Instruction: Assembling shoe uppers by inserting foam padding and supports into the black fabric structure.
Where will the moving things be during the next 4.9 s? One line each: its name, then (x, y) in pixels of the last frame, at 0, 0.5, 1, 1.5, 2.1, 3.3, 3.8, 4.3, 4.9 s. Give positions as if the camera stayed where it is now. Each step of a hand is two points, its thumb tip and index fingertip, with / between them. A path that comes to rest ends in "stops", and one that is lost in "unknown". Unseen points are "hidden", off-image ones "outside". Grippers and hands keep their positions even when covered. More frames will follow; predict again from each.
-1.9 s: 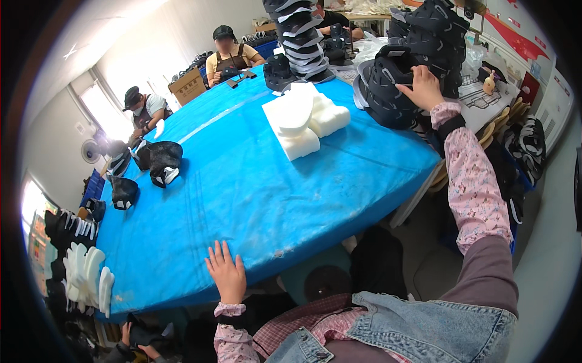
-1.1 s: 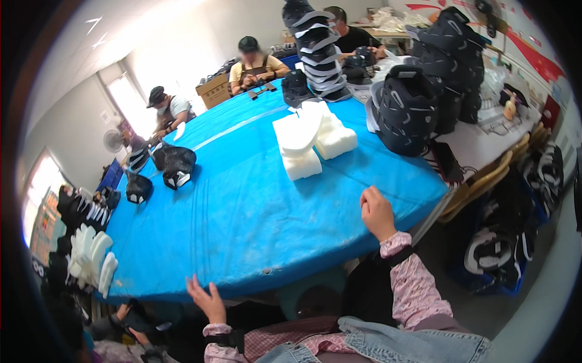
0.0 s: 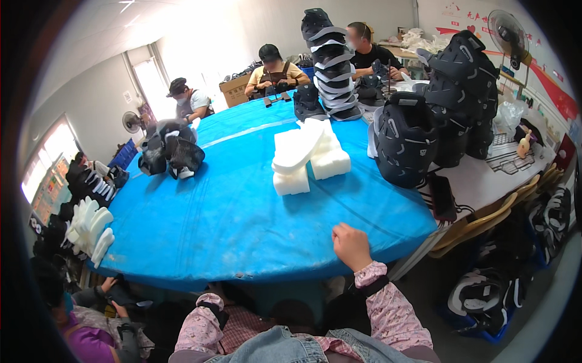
left hand: (231, 300)/(217, 279) (238, 309)/(220, 282) (232, 305)/(219, 282) (202, 281)/(201, 277) (202, 266)/(202, 264) (199, 289)/(203, 287) (208, 303)/(211, 301) (208, 306)/(209, 306) (174, 266)/(186, 262)
right hand: (336, 233)/(336, 237) (353, 223)/(351, 226) (360, 216)/(358, 217) (343, 221)/(341, 221) (334, 222)/(333, 226) (337, 223)/(336, 225) (346, 224)/(345, 225) (358, 219)/(357, 221) (359, 224)/(358, 227)

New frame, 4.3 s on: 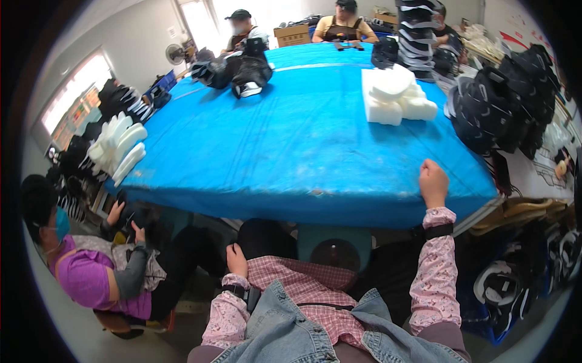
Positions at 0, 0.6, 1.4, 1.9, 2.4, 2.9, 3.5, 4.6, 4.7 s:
black shoe upper with grey lining: (250, 77) (250, 77) (250, 77) (250, 77) (248, 79) (263, 88) (293, 136) (334, 159) (340, 160)
left hand: (235, 241)/(235, 242) (221, 178)/(235, 178) (263, 118)/(264, 117) (260, 82)/(257, 84) (253, 83)/(252, 85) (256, 103)/(260, 104) (255, 163)/(268, 134) (310, 184)/(300, 138) (314, 181)/(307, 142)
right hand: (425, 166)/(424, 168) (426, 171)/(424, 174) (430, 176)/(428, 179) (427, 179)/(425, 182) (426, 180)/(424, 182) (427, 177)/(425, 179) (429, 173)/(428, 175) (376, 128)/(371, 120) (380, 136)/(372, 132)

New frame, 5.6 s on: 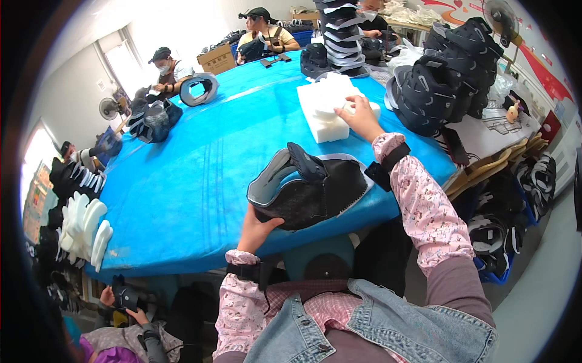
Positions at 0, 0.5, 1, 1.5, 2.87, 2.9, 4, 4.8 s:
curved white foam pad: (332, 100) (330, 97) (339, 94) (353, 72) (440, 97) (438, 106) (299, 232) (295, 250)
curved white foam pad: hidden hidden hidden (350, 67) (282, 97) (291, 95) (322, 105) (322, 105)
left hand: (283, 217)/(264, 192) (282, 219)/(259, 191) (287, 218)/(260, 186) (283, 220)/(259, 190) (280, 124)/(273, 94) (283, 117)/(275, 90) (289, 258)/(252, 211) (292, 259)/(279, 231)
right hand: (333, 107)/(345, 95) (322, 118)/(319, 103) (337, 98)/(338, 101) (372, 81)/(372, 78) (480, 161)/(470, 144) (482, 167)/(472, 150) (320, 237)/(319, 209) (293, 264)/(296, 210)

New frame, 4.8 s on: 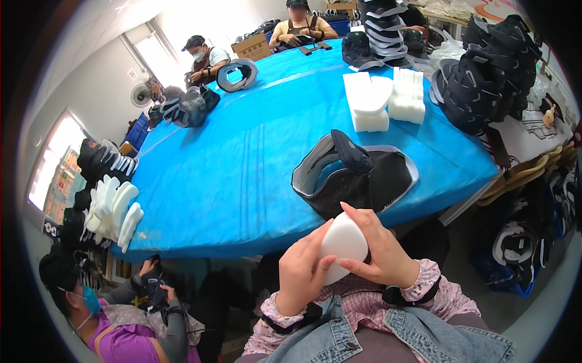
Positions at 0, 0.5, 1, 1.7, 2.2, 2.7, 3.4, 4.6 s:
curved white foam pad: (344, 245) (349, 248) (342, 238) (349, 243) (348, 243) (346, 243) (337, 242) (388, 241)
left hand: (338, 254)/(328, 223) (340, 255)/(335, 223) (355, 258)/(340, 217) (361, 254)/(344, 220) (362, 255)/(357, 221) (362, 253)/(356, 232) (329, 257)/(308, 217) (209, 255)/(240, 198)
right hand: (340, 260)/(349, 203) (349, 253)/(354, 202) (367, 228)/(356, 205) (352, 248)/(357, 209) (354, 241)/(354, 211) (358, 245)/(353, 213) (364, 245)/(359, 213) (412, 214)/(410, 206)

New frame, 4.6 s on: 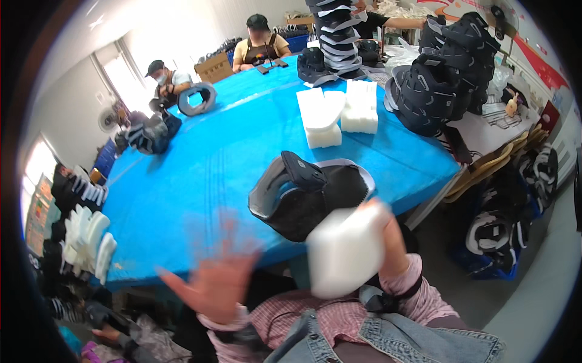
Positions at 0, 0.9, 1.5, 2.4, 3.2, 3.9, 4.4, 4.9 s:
black shoe upper with grey lining: (307, 195) (307, 195) (307, 195) (315, 186) (318, 187) (315, 191) (317, 194) (320, 195)
curved white foam pad: (346, 250) (306, 263) (286, 234) (277, 148) (275, 182) (285, 180) (284, 179) (294, 178)
left hand: (175, 281)/(197, 224) (302, 268)/(289, 246) (278, 244)/(260, 224) (294, 214)/(248, 179) (295, 213)/(256, 178) (276, 177)/(268, 164) (275, 171)/(276, 164) (289, 179)/(277, 173)
right hand: (368, 222)/(365, 214) (321, 257)/(329, 249) (305, 230)/(308, 208) (277, 154)/(274, 136) (281, 182)/(279, 170) (286, 188)/(281, 172) (302, 174)/(308, 173) (308, 166)/(316, 158)

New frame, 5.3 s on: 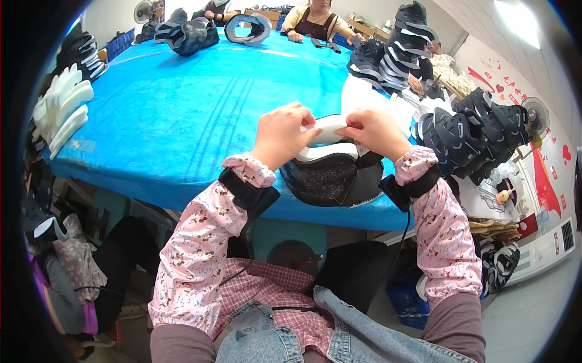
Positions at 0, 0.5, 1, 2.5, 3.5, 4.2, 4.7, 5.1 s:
black shoe upper with grey lining: (331, 171) (330, 170) (328, 166) (319, 171) (316, 171) (312, 171) (313, 175) (308, 172)
curved white foam pad: (327, 137) (327, 133) (324, 129) (308, 131) (305, 128) (298, 131) (302, 136) (293, 134)
left hand: (320, 128)/(309, 122) (319, 127)/(307, 122) (307, 124)/(299, 110) (288, 140)/(292, 132) (283, 138)/(287, 131) (277, 139)/(279, 132) (282, 141)/(288, 134) (270, 127)/(283, 127)
right hand: (340, 130)/(352, 129) (334, 122)/(337, 111) (332, 121)/(336, 111) (332, 142)/(328, 138) (327, 141)/(326, 140) (320, 147)/(318, 144) (318, 158)/(327, 151) (316, 155)/(322, 149)

